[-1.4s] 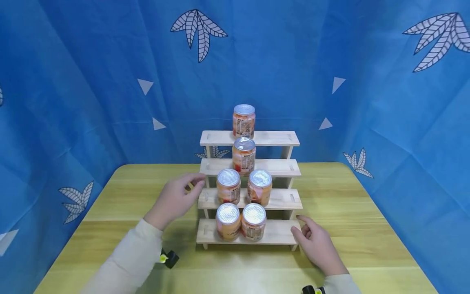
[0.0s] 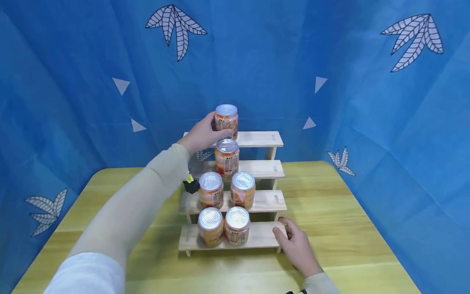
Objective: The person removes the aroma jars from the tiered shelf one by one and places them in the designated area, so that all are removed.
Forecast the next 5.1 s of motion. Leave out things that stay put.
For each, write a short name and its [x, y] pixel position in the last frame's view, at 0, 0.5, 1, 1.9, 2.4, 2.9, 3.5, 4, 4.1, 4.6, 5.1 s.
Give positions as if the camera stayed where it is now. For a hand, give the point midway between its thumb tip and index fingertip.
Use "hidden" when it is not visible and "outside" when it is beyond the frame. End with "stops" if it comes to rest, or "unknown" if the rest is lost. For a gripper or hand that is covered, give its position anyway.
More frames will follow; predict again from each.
orange jar with silver lid: [226, 122] [222, 121] [196, 120] [160, 157] [158, 185] [163, 203] [168, 211] [170, 214] stops
left hand: [230, 122] [226, 123] [202, 122] [165, 159] [164, 186] [167, 204] [172, 210] [174, 213] [175, 212] [171, 212] [165, 192]

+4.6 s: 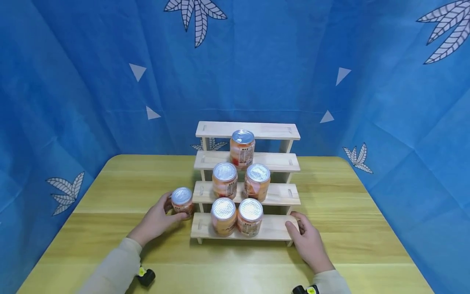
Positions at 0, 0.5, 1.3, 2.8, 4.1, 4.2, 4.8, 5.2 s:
orange jar with silver lid: [242, 149] [242, 149] [242, 149] [242, 148] [239, 147] [237, 147] [219, 146] [205, 147]
left hand: [184, 200] [178, 181] [210, 157] [247, 143] [244, 142] [243, 141] [224, 142] [209, 142]

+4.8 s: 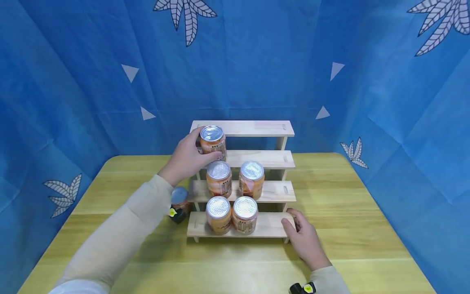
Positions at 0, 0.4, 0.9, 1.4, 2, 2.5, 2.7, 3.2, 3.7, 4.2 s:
orange jar with silver lid: [213, 145] [199, 146] [192, 150] [183, 150] [175, 151] [171, 159] [173, 166] [173, 176] [164, 177] [153, 181]
left hand: [218, 140] [203, 141] [196, 142] [186, 143] [177, 146] [173, 154] [176, 161] [176, 170] [168, 171] [157, 175]

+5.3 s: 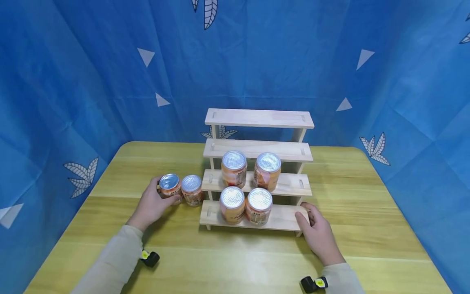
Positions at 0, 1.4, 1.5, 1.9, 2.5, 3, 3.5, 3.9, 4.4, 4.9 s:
orange jar with silver lid: [234, 169] [234, 169] [234, 169] [234, 169] [234, 170] [235, 170] [233, 170] [223, 169] [196, 165] [166, 164]
left hand: [175, 184] [206, 166] [213, 165] [234, 161] [243, 161] [243, 165] [242, 164] [231, 162] [204, 156] [172, 154]

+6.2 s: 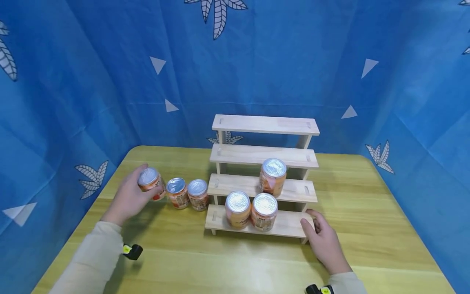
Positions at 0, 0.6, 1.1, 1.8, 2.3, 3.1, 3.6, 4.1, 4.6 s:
orange jar with silver lid: [152, 184] [157, 191] stops
left hand: [157, 175] [161, 183] [162, 185] [164, 174] [194, 169] [245, 170] [264, 169] [272, 170] [277, 171]

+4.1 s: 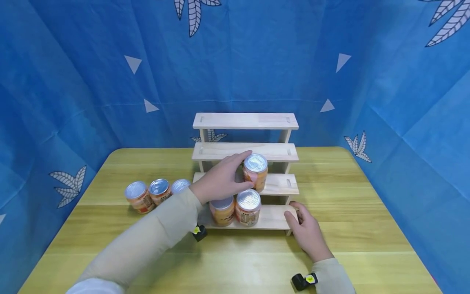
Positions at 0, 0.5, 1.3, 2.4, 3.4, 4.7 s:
orange jar with silver lid: [256, 172] [254, 172] [244, 170] [200, 167] [169, 204] [180, 215]
left hand: [254, 166] [259, 167] [248, 165] [204, 160] [174, 197] [183, 209]

